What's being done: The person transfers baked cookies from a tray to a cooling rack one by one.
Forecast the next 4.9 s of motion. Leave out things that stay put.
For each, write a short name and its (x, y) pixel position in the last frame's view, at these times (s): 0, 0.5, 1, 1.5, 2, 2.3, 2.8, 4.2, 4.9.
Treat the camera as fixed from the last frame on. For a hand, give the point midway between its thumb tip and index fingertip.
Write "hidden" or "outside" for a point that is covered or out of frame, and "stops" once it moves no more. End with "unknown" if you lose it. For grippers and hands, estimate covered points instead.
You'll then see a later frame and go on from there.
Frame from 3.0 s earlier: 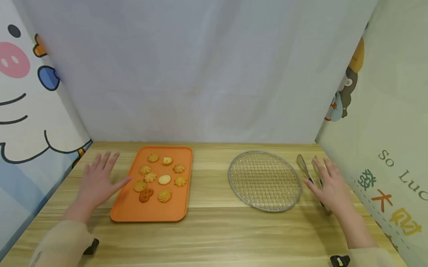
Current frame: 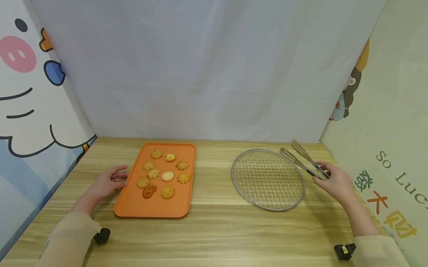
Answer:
metal tongs: (310, 164) (303, 157) (293, 149) (277, 148) (253, 150) (237, 158) (215, 172) (192, 187) (192, 189)
right hand: (306, 168) (300, 162) (293, 155) (277, 153) (256, 154) (241, 159) (220, 171) (196, 185) (195, 187)

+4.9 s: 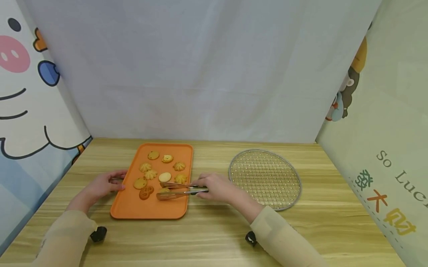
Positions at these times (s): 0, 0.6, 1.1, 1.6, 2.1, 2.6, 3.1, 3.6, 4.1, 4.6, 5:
metal tongs: (189, 190) (188, 190) (187, 189) (188, 188) (193, 180) (203, 169) (214, 159) (238, 151) (259, 152) (266, 159) (275, 158)
round swirl cookie: (164, 192) (161, 192) (161, 191) (161, 190) (165, 180) (173, 169) (185, 158) (208, 147) (231, 146) (241, 152) (250, 151)
right hand: (192, 187) (193, 187) (194, 186) (195, 185) (201, 178) (210, 169) (221, 160) (243, 154) (261, 155) (268, 161) (276, 161)

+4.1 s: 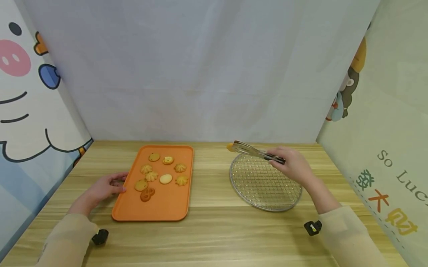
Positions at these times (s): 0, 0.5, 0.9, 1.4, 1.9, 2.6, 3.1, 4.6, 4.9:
metal tongs: (259, 153) (267, 160) (275, 159) (279, 160) (276, 163) (278, 164) (271, 161) (230, 157) (218, 160)
round swirl cookie: (231, 147) (241, 153) (251, 152) (256, 152) (253, 156) (254, 161) stops
right hand: (262, 156) (269, 162) (276, 162) (279, 163) (276, 166) (278, 166) (272, 163) (234, 158) (223, 161)

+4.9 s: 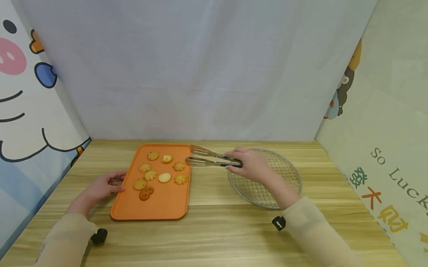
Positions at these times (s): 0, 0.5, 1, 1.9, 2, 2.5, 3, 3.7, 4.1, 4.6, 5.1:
metal tongs: (217, 159) (203, 170) (201, 177) (200, 177) (200, 177) (200, 175) (203, 173) (225, 159) (244, 153) (262, 156) (269, 164)
star-shaped piped cookie: (180, 179) (180, 179) (180, 179) (180, 178) (180, 178) (178, 175) (179, 171) (201, 157) (221, 148) (239, 150) (246, 159)
right hand: (222, 160) (209, 170) (206, 175) (205, 175) (205, 176) (206, 174) (209, 173) (230, 161) (247, 157) (264, 160) (271, 167)

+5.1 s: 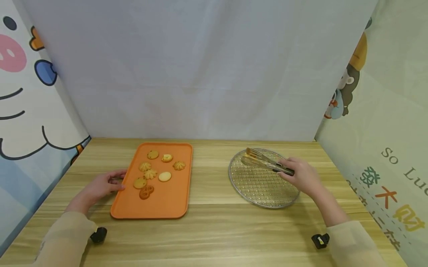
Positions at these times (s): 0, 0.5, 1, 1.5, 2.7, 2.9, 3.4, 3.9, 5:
metal tongs: (270, 163) (268, 168) (262, 167) (263, 164) (238, 152) (227, 151) (199, 163) (178, 182) (167, 190)
star-shaped piped cookie: (247, 158) (245, 166) (242, 166) stops
right hand: (272, 166) (269, 168) (265, 167) (265, 165) (241, 155) (231, 155) (207, 166) (187, 181) (175, 189)

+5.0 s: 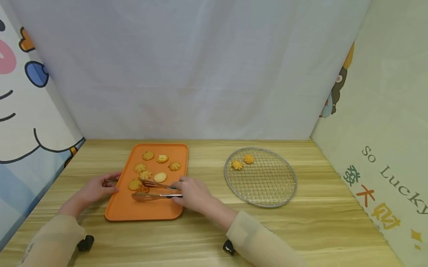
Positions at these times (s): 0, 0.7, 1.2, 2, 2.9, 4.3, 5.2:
metal tongs: (163, 191) (163, 192) (164, 191) (168, 184) (187, 168) (240, 146) (266, 160)
brown pretzel-shaped cookie: (142, 193) (140, 192) (138, 190) (138, 182) (154, 164) (205, 136) (234, 153)
right hand: (171, 190) (173, 189) (174, 189) (179, 183) (197, 168) (245, 149) (269, 163)

